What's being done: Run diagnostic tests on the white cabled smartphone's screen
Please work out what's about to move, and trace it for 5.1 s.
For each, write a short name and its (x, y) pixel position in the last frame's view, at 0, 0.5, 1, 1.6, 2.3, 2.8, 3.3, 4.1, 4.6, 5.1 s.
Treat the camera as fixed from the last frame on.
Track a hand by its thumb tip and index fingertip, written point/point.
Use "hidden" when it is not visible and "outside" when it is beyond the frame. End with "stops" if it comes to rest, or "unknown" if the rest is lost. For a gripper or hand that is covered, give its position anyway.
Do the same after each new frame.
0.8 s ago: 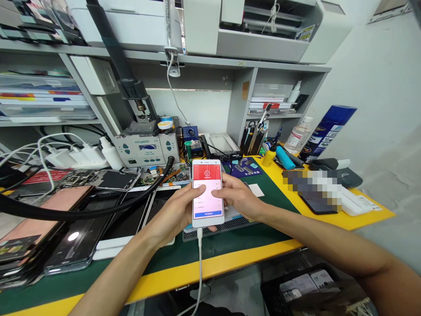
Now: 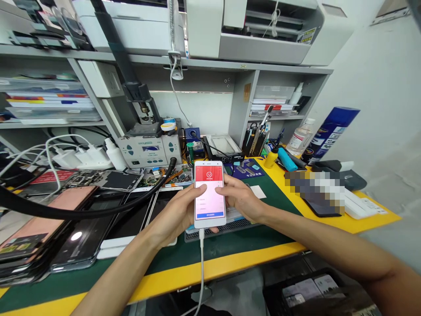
left hand: (207, 186)/(218, 180) (200, 186)/(220, 178) (199, 190)/(219, 177) (197, 195)/(217, 176) (196, 197)/(217, 176) (199, 194)/(215, 174) (204, 176)/(226, 183) (192, 174)/(218, 173) (189, 175)/(215, 174) (189, 173)/(216, 173)
right hand: (214, 188)/(205, 179) (214, 188)/(205, 177) (213, 194)/(207, 183) (215, 187)/(207, 182) (220, 180)/(207, 180) (220, 180)/(207, 180) (224, 174)/(213, 179) (215, 185)/(204, 174) (209, 184)/(202, 172) (214, 182)/(202, 173)

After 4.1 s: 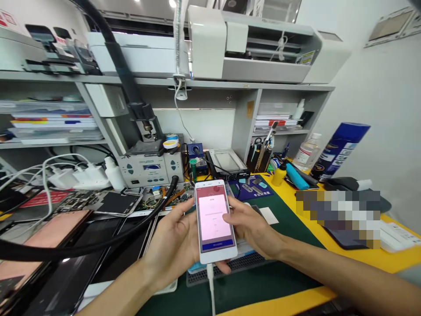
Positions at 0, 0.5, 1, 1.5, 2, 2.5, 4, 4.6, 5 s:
left hand: (197, 200)/(226, 199) (193, 202)/(223, 202) (193, 200)/(223, 199) (196, 202)/(226, 202) (204, 221)/(226, 208) (203, 205)/(227, 204) (202, 204)/(226, 201) (202, 206)/(223, 197) (208, 217)/(225, 205)
right hand: (223, 214)/(210, 198) (216, 213)/(207, 195) (221, 211)/(208, 198) (217, 221)/(208, 201) (220, 237)/(208, 204) (219, 234)/(209, 206) (220, 235)/(208, 202) (221, 228)/(208, 201) (222, 228)/(208, 201)

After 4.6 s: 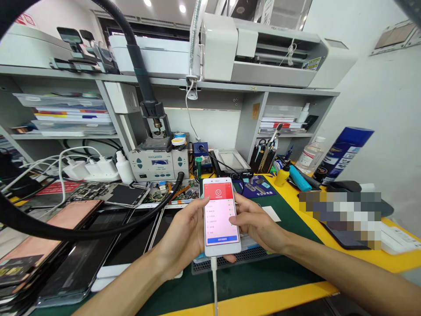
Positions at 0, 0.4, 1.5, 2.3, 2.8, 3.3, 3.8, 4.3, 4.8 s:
left hand: (210, 198)/(229, 192) (216, 208)/(232, 200) (216, 203)/(231, 197) (216, 202)/(232, 196) (216, 204)/(232, 197) (216, 204)/(232, 197) (216, 205)/(233, 198) stops

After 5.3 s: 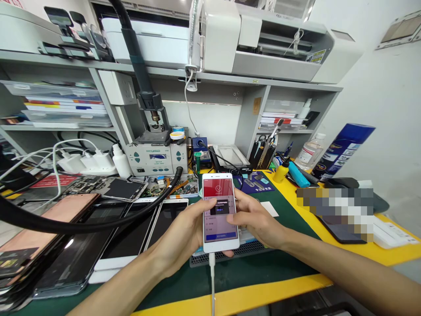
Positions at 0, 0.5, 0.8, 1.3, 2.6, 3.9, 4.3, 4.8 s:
left hand: (216, 199)/(232, 193) (216, 198)/(232, 193) (216, 199)/(232, 193) (217, 198)/(232, 194) (217, 200)/(236, 202) stops
right hand: (227, 218)/(214, 189) (227, 218)/(214, 188) (226, 217)/(214, 189) (227, 217)/(214, 190) (226, 217)/(215, 194) (226, 219)/(217, 196) stops

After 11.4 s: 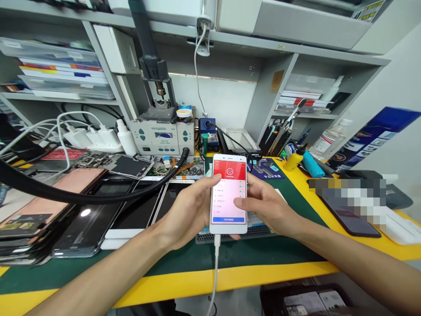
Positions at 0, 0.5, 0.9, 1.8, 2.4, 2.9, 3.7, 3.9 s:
left hand: (220, 177)/(248, 180) (212, 168)/(251, 181) (214, 171)/(255, 179) stops
right hand: (235, 201)/(225, 176) (235, 197)/(226, 177) (237, 196)/(226, 174) (244, 185)/(225, 170) (242, 188)/(230, 181) (242, 189)/(232, 182) (238, 191)/(223, 171) (238, 192)/(223, 171)

